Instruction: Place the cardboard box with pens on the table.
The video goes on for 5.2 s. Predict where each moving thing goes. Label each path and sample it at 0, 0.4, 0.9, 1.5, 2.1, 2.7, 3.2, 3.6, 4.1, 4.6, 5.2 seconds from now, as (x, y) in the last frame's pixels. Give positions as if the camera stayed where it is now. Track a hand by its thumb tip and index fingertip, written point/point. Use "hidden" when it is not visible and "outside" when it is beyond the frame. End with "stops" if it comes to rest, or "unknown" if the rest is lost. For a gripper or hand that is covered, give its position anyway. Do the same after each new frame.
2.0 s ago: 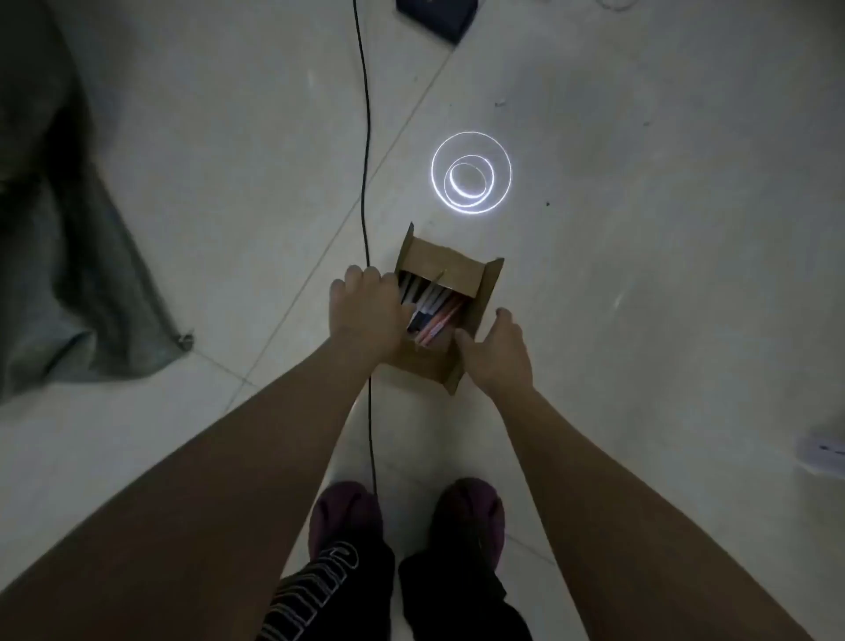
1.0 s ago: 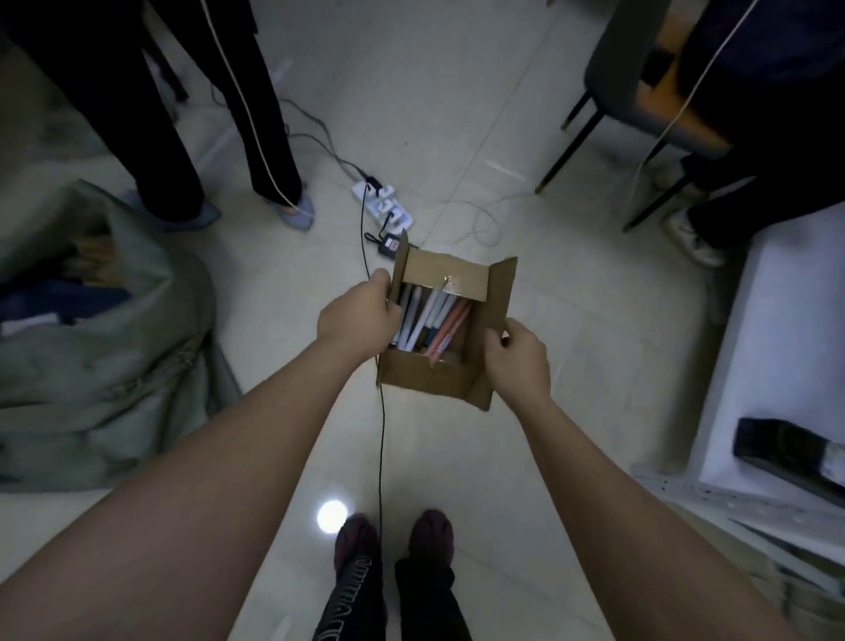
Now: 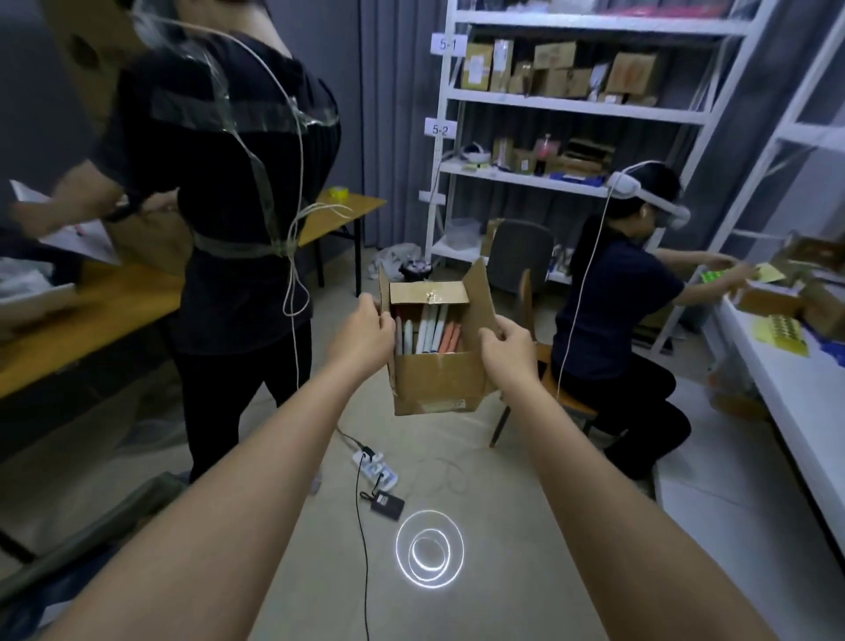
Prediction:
small cardboard box with pens: (437, 346) (489, 303) (502, 280) (475, 236) (455, 204) (407, 183) (389, 169) (382, 164) (363, 160) (351, 156) (313, 158)
left hand: (385, 307)/(382, 313) (442, 266)/(432, 270) (466, 247)/(453, 248) (450, 220)/(441, 211) (435, 190)/(428, 184) (389, 171)/(380, 168) (374, 157)/(365, 154) (368, 154)/(360, 152) (350, 150)/(344, 149) (338, 146)/(332, 145) (301, 148)/(295, 149)
right hand: (486, 324)/(473, 317) (534, 278)/(524, 279) (544, 256)/(535, 258) (505, 216)/(497, 217) (477, 192)/(470, 193) (426, 174)/(419, 174) (405, 163)/(399, 163) (396, 156)/(393, 157) (376, 152)/(373, 153) (362, 150)/(358, 151) (322, 154)/(319, 155)

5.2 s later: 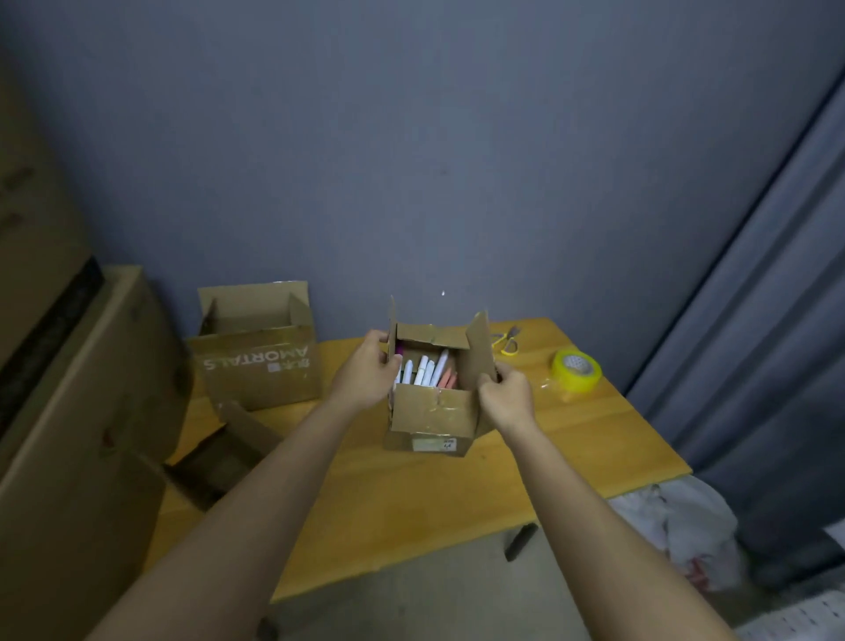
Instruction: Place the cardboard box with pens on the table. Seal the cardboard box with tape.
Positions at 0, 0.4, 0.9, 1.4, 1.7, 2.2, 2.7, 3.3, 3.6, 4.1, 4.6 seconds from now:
small cardboard box with pens: (434, 386) (398, 363) (369, 395) (363, 401) (361, 398) (363, 416) (363, 414) (363, 411) (363, 414) stops
left hand: (399, 349)/(391, 337) (368, 339)/(361, 330) (339, 389)/(330, 383) (340, 401)/(319, 388) (337, 378)/(338, 365) (344, 387)/(338, 376) (341, 377)/(337, 377) (362, 421)/(355, 421) (357, 422)/(357, 429) (366, 419)/(368, 413) (429, 370)/(432, 370)
right hand: (484, 378)/(471, 375) (434, 347)/(425, 348) (393, 381)/(389, 379) (386, 386)/(396, 372) (368, 376)/(359, 359) (368, 379)/(365, 375) (370, 392)/(361, 380) (395, 443)/(390, 426) (399, 439)/(390, 428) (401, 420)/(391, 414) (471, 399)/(466, 396)

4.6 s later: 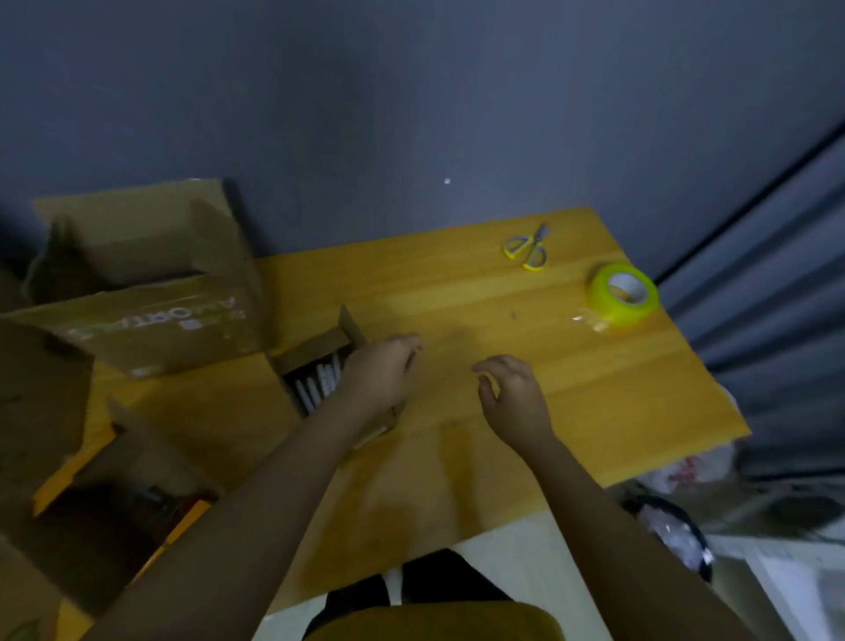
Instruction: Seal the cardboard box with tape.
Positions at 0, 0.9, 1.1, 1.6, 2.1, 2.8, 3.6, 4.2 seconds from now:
left hand: (418, 346)/(424, 337) (598, 321)/(592, 315) (519, 326)/(510, 319) (301, 366)/(284, 340) (285, 360)/(283, 361) (297, 348)/(271, 321) (344, 412)/(347, 423) (345, 398)/(351, 406)
right hand: (483, 381)/(475, 373) (643, 329)/(625, 322) (565, 334)/(546, 329) (325, 351)/(309, 336) (313, 360)/(307, 347) (323, 342)/(306, 331) (351, 395)/(353, 413) (355, 394)/(351, 408)

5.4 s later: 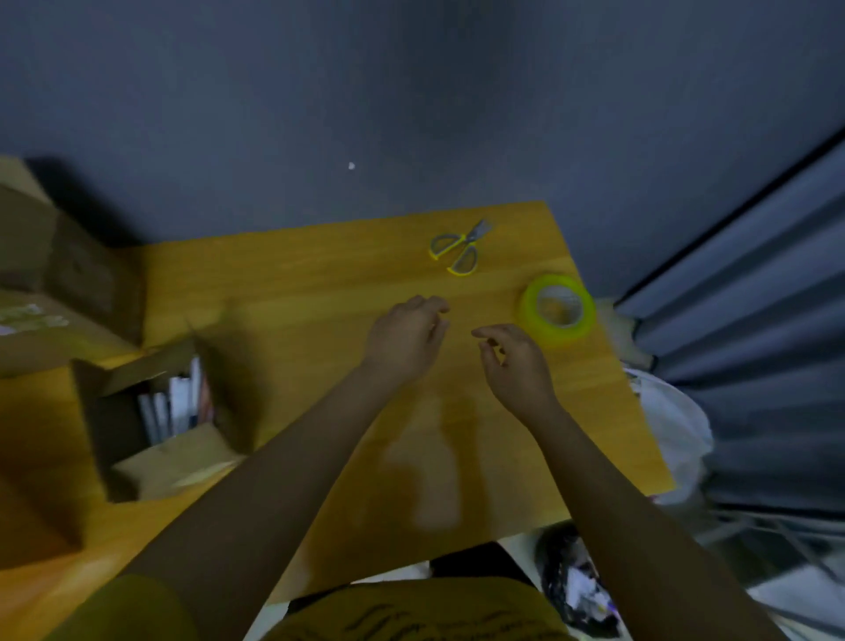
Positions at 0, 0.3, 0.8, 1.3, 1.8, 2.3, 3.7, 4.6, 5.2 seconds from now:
yellow tape roll: (556, 309) (553, 310) (547, 316) (549, 315) (547, 314) (547, 316) hidden (540, 317) (540, 317)
yellow-handled scissors: (462, 246) (462, 246) (462, 246) (462, 246) (462, 246) (462, 246) (457, 245) (525, 295) (497, 301)
left hand: (445, 319)/(446, 307) (506, 327)/(504, 313) (496, 332)/(501, 321) (490, 326)/(495, 323) (497, 331)/(499, 319) (481, 327)/(476, 312) (439, 304)/(437, 302) (431, 309)/(436, 307) (427, 310)/(435, 306)
right hand: (483, 344)/(472, 334) (566, 329)/(553, 316) (550, 333)/(543, 313) (546, 332)/(542, 313) (540, 331)/(538, 310) (538, 356)/(544, 332) (442, 250)/(457, 243) (527, 281)/(526, 268) (498, 287)/(497, 284)

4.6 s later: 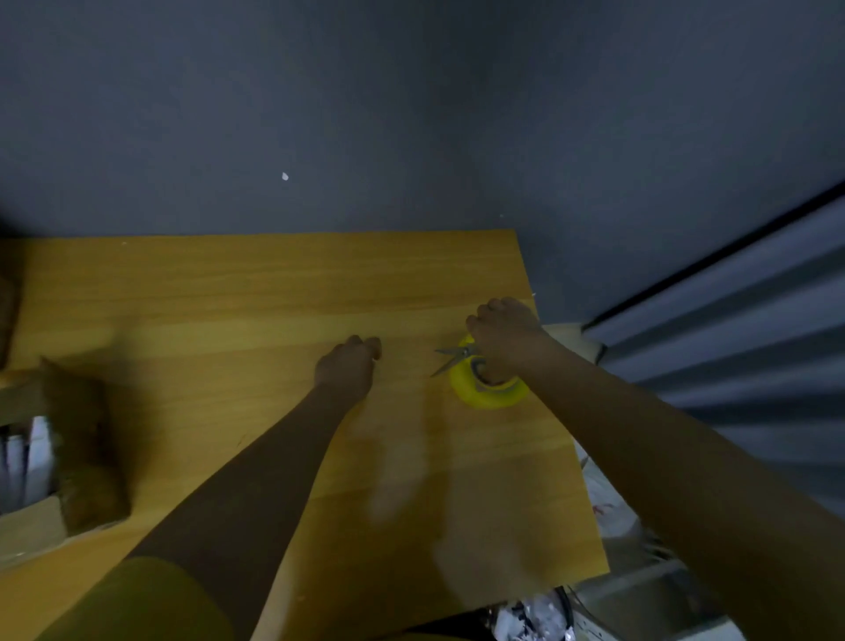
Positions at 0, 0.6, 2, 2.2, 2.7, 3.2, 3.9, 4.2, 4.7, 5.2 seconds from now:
small cardboard box with pens: (50, 456) (50, 456) (50, 456) (50, 456) (50, 456) (50, 456) (45, 462) (32, 467) outside outside
yellow-handled scissors: (473, 350) (442, 351) (445, 408) stops
strip of clear tape: hidden hidden (391, 383) (395, 392) (391, 413) (179, 472) outside outside (50, 504) (55, 466)
left hand: (365, 356)/(374, 352) (362, 356)/(372, 349) (364, 384)/(372, 376) (367, 389)/(377, 381) (375, 406)/(374, 412) (101, 512)/(132, 473) outside (6, 523)/(19, 522) (48, 499)/(73, 496) (60, 479)/(81, 483)
right hand: (475, 339)/(477, 321) (444, 338)/(445, 332) (439, 413)/(454, 419) (449, 418)/(462, 403) (406, 389)/(424, 358) (213, 431)/(209, 442) (1, 520)/(5, 503) (6, 516)/(12, 504) (77, 512)/(86, 499) (86, 469)/(93, 459)

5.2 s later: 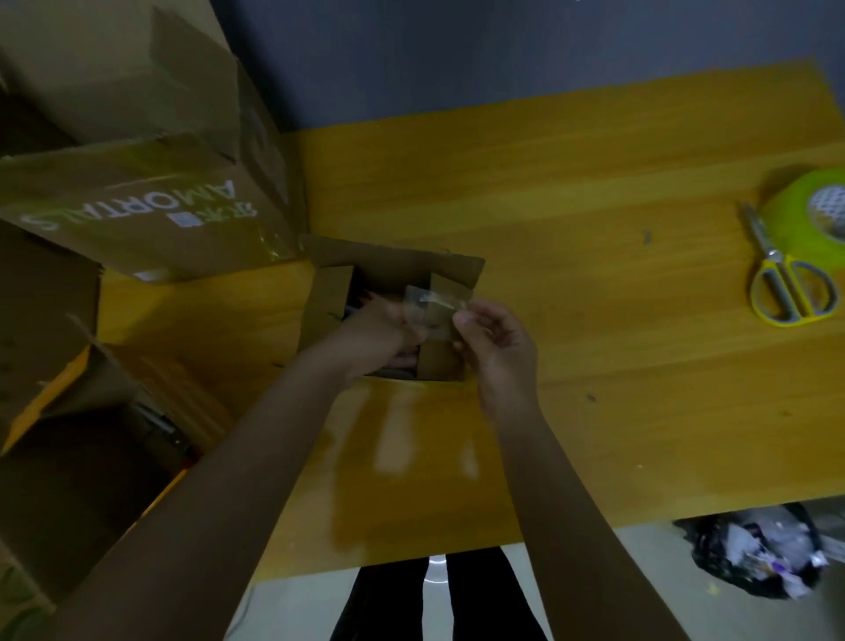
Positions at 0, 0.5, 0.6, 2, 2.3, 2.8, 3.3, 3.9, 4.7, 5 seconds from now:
small cardboard box with pens: (388, 317) (384, 318) (384, 318) (384, 318) (384, 318) (380, 325) (376, 334) (376, 331) (380, 317) (372, 315)
strip of clear tape: (432, 312) (431, 318) (429, 319) (407, 322) (408, 312) (420, 320) (423, 328) (441, 325) (442, 335) (436, 359)
left hand: (426, 329)/(444, 334) (420, 339)/(425, 342) (424, 338)/(443, 330) (408, 321)/(413, 325) (416, 314)/(414, 325) (421, 317)/(428, 315) (420, 328)/(426, 326) (428, 326)/(432, 322) (429, 331)/(420, 348) (421, 362)/(402, 380)
right hand: (458, 315)/(467, 304) (457, 319)/(462, 308) (456, 320)/(460, 312) (446, 311)/(425, 320) (435, 327)/(437, 311) (404, 346)/(440, 304) (410, 364)/(438, 306) (427, 355)/(440, 304) (456, 327)/(446, 293) (451, 341)/(449, 342)

